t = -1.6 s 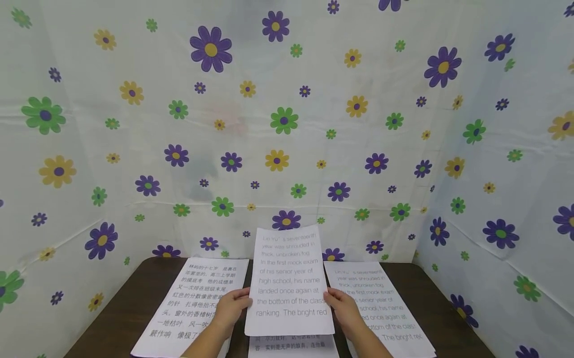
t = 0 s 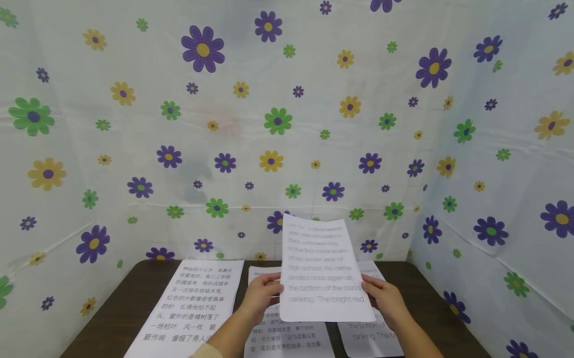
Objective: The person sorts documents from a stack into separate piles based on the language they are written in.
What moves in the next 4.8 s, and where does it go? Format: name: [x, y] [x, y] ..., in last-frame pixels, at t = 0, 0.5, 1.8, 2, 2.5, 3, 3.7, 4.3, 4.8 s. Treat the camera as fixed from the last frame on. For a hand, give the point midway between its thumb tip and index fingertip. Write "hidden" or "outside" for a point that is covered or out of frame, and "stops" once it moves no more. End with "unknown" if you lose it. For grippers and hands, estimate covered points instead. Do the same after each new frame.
white sheet with English text: [321, 266] [342, 271] [368, 290] [370, 295] [368, 302] [366, 303] stops
left hand: [282, 284] [304, 289] [337, 306] [339, 309] [338, 316] [340, 322] [341, 320] [338, 314] [309, 298]
right hand: [363, 283] [385, 286] [412, 302] [412, 304] [410, 308] [409, 310] [410, 311] [403, 296] [378, 286]

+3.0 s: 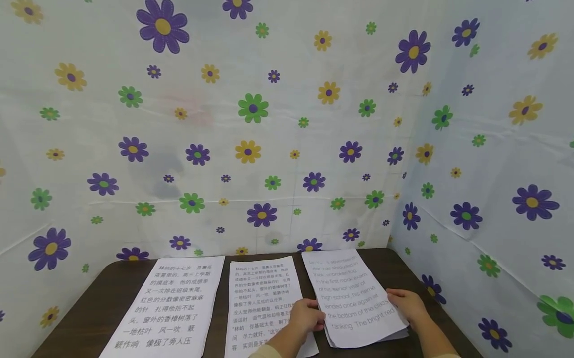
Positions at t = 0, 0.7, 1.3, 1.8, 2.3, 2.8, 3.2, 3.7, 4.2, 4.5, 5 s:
left hand: [323, 314] [323, 312] [320, 306] [291, 292] [240, 280] [215, 282] [218, 295] [227, 308] [230, 308] stops
right hand: [390, 297] [390, 297] [384, 283] [360, 276] [334, 273] [312, 277] [307, 285] [304, 297] stops

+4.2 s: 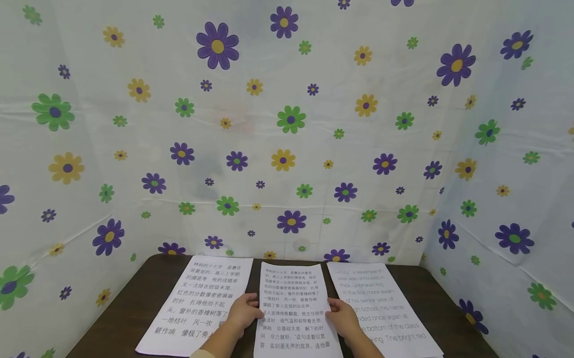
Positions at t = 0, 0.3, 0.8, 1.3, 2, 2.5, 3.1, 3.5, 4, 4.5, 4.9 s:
white sheet with Chinese text: [294, 308] [294, 306] [294, 303] [291, 293] [290, 283] [289, 276] [272, 270] [257, 266] [231, 270] [210, 277] [202, 284]
left hand: [257, 309] [256, 308] [257, 305] [254, 298] [252, 289] [249, 281] [232, 275] [215, 270] [190, 272] [168, 278] [159, 284]
right hand: [328, 311] [330, 312] [328, 311] [327, 298] [327, 288] [327, 283] [310, 277] [295, 274] [270, 278] [249, 286] [240, 293]

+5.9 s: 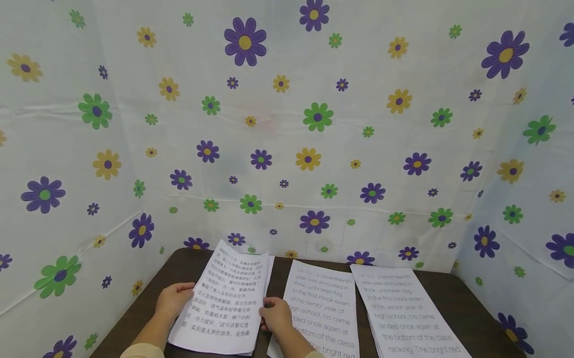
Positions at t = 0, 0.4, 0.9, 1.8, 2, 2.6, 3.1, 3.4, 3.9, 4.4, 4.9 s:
left hand: [189, 291] [189, 292] [187, 288] [230, 271] [243, 271] [265, 276] [274, 280] [276, 286] [279, 299] [282, 305] [281, 317]
right hand: [259, 309] [259, 310] [256, 304] [275, 287] [286, 285] [319, 284] [343, 287] [351, 295] [357, 309] [358, 313] [356, 317]

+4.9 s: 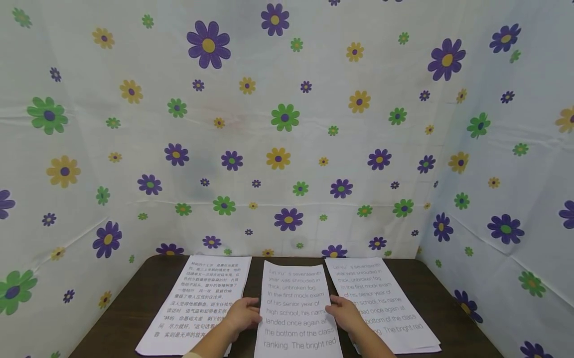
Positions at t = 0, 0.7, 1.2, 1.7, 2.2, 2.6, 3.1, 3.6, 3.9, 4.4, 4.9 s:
white sheet with English text: [296, 307] [292, 301] [290, 287] [293, 275] [312, 269] [332, 270] [356, 280] [370, 289] [376, 294] [379, 300] [377, 303]
left hand: [257, 314] [253, 306] [249, 292] [251, 281] [271, 275] [292, 276] [317, 285] [332, 292] [340, 300] [352, 311] [352, 317]
right hand: [330, 306] [327, 302] [327, 286] [332, 276] [351, 272] [370, 273] [394, 283] [407, 290] [413, 296] stops

